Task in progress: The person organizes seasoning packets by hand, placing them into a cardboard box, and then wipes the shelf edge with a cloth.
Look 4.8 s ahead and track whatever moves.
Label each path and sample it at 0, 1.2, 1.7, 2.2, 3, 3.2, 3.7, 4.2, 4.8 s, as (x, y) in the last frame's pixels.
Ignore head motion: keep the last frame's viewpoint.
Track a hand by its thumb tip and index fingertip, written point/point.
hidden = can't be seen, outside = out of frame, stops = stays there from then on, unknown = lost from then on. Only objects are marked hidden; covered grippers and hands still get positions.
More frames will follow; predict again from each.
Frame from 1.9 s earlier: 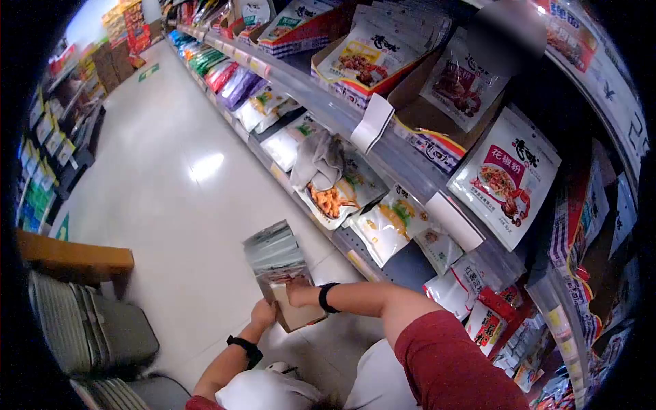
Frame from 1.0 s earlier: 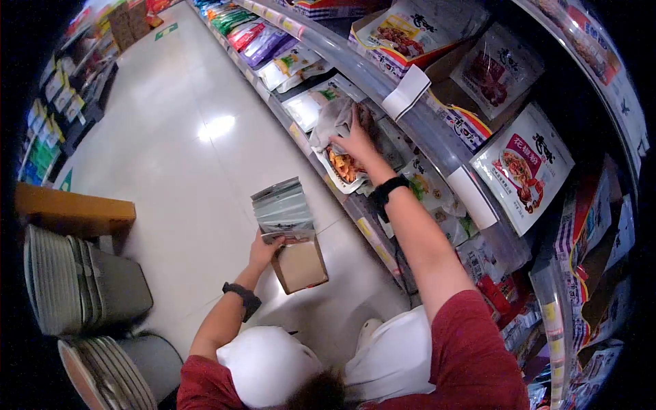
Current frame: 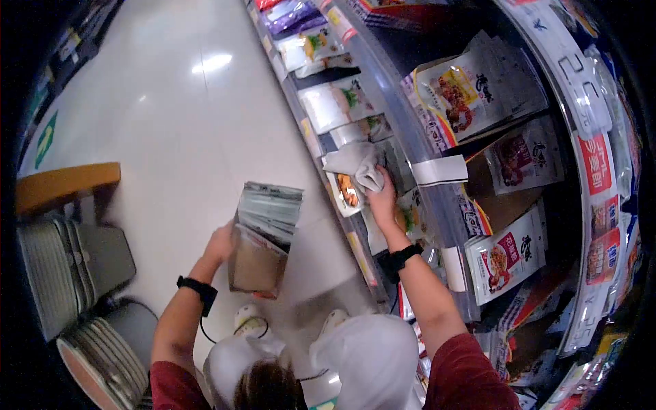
cardboard box of seasoning packets: (263, 240) (262, 361) (256, 354) (237, 356) (191, 347) (189, 280) (339, 239) (316, 114) (311, 129)
light gray cloth: (358, 165) (348, 361) (413, 375) (418, 387) outside outside (349, 371) (303, 338) (244, 283)
left hand: (237, 231)/(236, 220) (218, 344)/(217, 316) (215, 349)/(207, 326) (186, 350)/(181, 325) (129, 286)/(147, 251) (129, 228)/(143, 204) (221, 152)/(260, 113) (245, 58)/(261, 66) (244, 59)/(278, 55)
right hand: (366, 184)/(375, 165) (383, 363)/(363, 346) (432, 383)/(433, 367) (432, 389)/(431, 372) outside/(255, 408) outside/(312, 396) (412, 359)/(365, 279) (432, 321)/(418, 168) (262, 200)/(385, 173)

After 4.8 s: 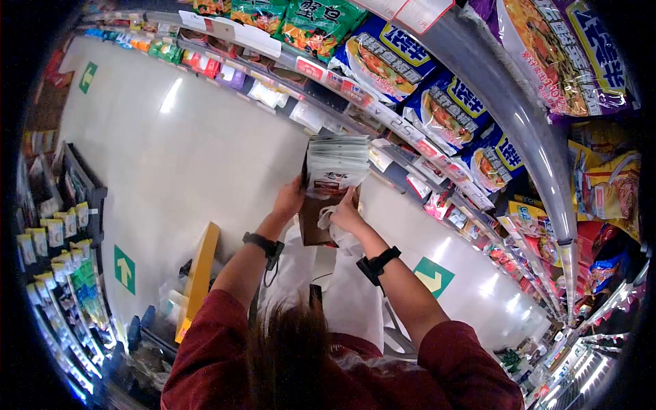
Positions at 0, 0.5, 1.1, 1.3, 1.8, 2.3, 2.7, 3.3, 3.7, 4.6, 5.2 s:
cardboard box of seasoning packets: (330, 189) (327, 181) (312, 144) (309, 140) (301, 124) (311, 115) (308, 105) (320, 95) (324, 91) hidden hidden
light gray cloth: (336, 224) (331, 219) (323, 187) (319, 176) (313, 160) (326, 134) (330, 122) (329, 144) (317, 189) (359, 210) (428, 246)
left hand: (302, 184)/(305, 171) (299, 179)/(301, 166) (285, 133)/(292, 117) (286, 128)/(289, 116) (286, 105)/(290, 93) (302, 90)/(302, 86) (291, 113)/(275, 96) (311, 108)/(286, 102) (314, 100)/(294, 91) (338, 216)/(342, 185) (329, 212)/(327, 191)
right hand: (332, 210)/(352, 182) (328, 200)/(329, 183) (331, 175)/(336, 147) (326, 164)/(336, 138) (322, 152)/(335, 121) (329, 126)/(345, 105) (333, 104)/(343, 100) (334, 137)/(336, 119) (321, 183)/(322, 169) (366, 210)/(371, 198) (437, 254)/(455, 226)

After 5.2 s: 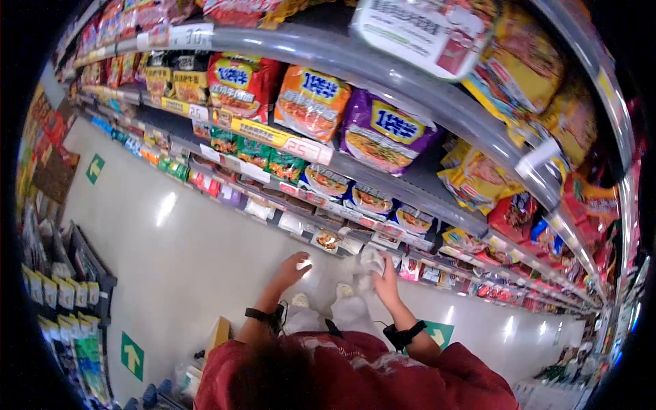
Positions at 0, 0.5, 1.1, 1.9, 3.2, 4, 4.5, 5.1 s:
light gray cloth: (368, 266) (423, 257) (416, 246) (415, 251) (410, 248) (409, 255) (408, 256) (384, 260)
left hand: (310, 265)/(308, 254) (351, 256)/(348, 235) (412, 262)/(412, 229) (395, 242)/(399, 222) (408, 255)/(403, 248) (385, 244)/(382, 225) (357, 239)/(361, 228) (333, 236)/(331, 232)
right hand: (376, 270)/(380, 251) (435, 258)/(441, 240) (421, 260)/(430, 232) (435, 258)/(435, 238) (413, 260)/(425, 239) (427, 262)/(433, 245) (450, 261)/(453, 253) (433, 251)/(430, 250)

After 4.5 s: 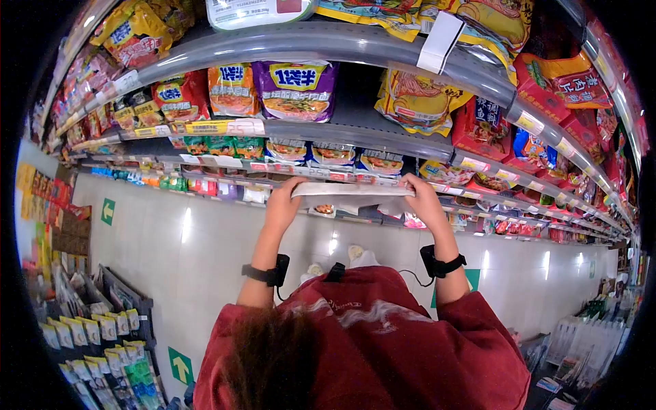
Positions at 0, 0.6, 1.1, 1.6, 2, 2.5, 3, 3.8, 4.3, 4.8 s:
light gray cloth: (353, 196) (331, 205) (276, 214) (276, 175) (252, 155) (190, 174) (185, 180) (174, 196) (167, 192) (166, 192)
left hand: (299, 191)/(300, 180) (276, 193)/(277, 191) (223, 199)/(236, 205) (224, 150)/(241, 153) (223, 153)/(224, 141) (159, 170)/(161, 160) (161, 171)/(162, 167) (176, 183)/(182, 168) (169, 188)/(171, 166) (165, 189)/(167, 181)
right hand: (404, 192)/(405, 182) (382, 185)/(382, 186) (323, 176)/(326, 181) (322, 136)/(314, 147) (292, 152)/(290, 144) (243, 177)/(240, 171) (225, 184)/(220, 184) (175, 187)/(177, 180) (165, 192)/(164, 183) (167, 184)/(168, 178)

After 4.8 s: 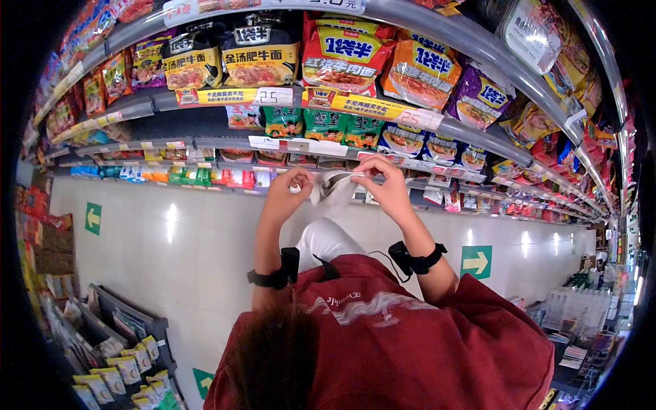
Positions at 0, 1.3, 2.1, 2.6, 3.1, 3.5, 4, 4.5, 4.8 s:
light gray cloth: (333, 190) (327, 200) (358, 194) (362, 190) (339, 187) (321, 184) (331, 179) (333, 197) (333, 191)
left hand: (312, 184)/(311, 173) (316, 197)/(309, 190) (324, 176)/(320, 178) (323, 170)/(328, 170) (296, 166)/(304, 163) (298, 175)/(303, 164) (303, 162)/(299, 152) (314, 179)/(297, 151) (314, 196)/(289, 153)
right hand: (355, 178)/(358, 169) (344, 205)/(349, 199) (392, 196)/(398, 192) (400, 182)/(399, 175) (371, 162)/(369, 157) (353, 151)/(351, 148) (361, 181)/(386, 149) (362, 201)/(370, 166) (364, 191)/(377, 157)

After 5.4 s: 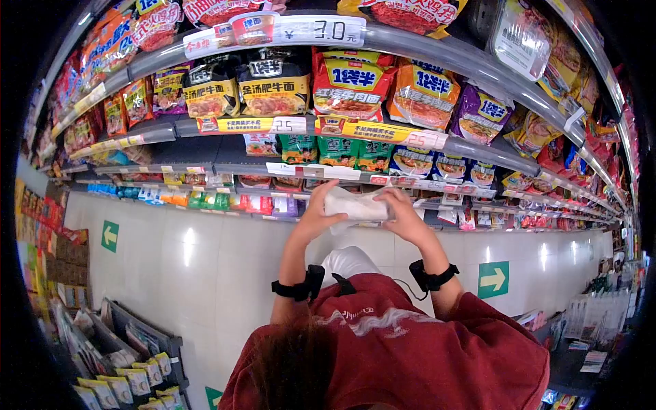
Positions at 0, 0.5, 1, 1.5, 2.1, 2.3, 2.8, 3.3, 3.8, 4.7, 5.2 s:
light gray cloth: (356, 208) (368, 209) (406, 197) (457, 200) (519, 138) (541, 117) (540, 106) (478, 72) (473, 69) (538, 109) (502, 88)
left hand: (344, 214)/(335, 177) (353, 228)/(352, 195) (383, 204)/(381, 189) (446, 217)/(457, 193) (502, 162)/(514, 136) (534, 152)/(544, 129) (536, 138)/(539, 118) (480, 121)/(466, 91) (479, 116)/(461, 86) (481, 82)/(486, 57) (471, 76)/(486, 53)
right hand: (383, 219)/(377, 198) (394, 209)/(390, 195) (424, 190)/(437, 189) (444, 204)/(463, 194) (506, 142)/(524, 127) (525, 122)/(544, 110) (530, 116)/(546, 102) (470, 94)/(489, 66) (470, 89)/(479, 60) (534, 113)/(543, 93) (500, 87)/(500, 67)

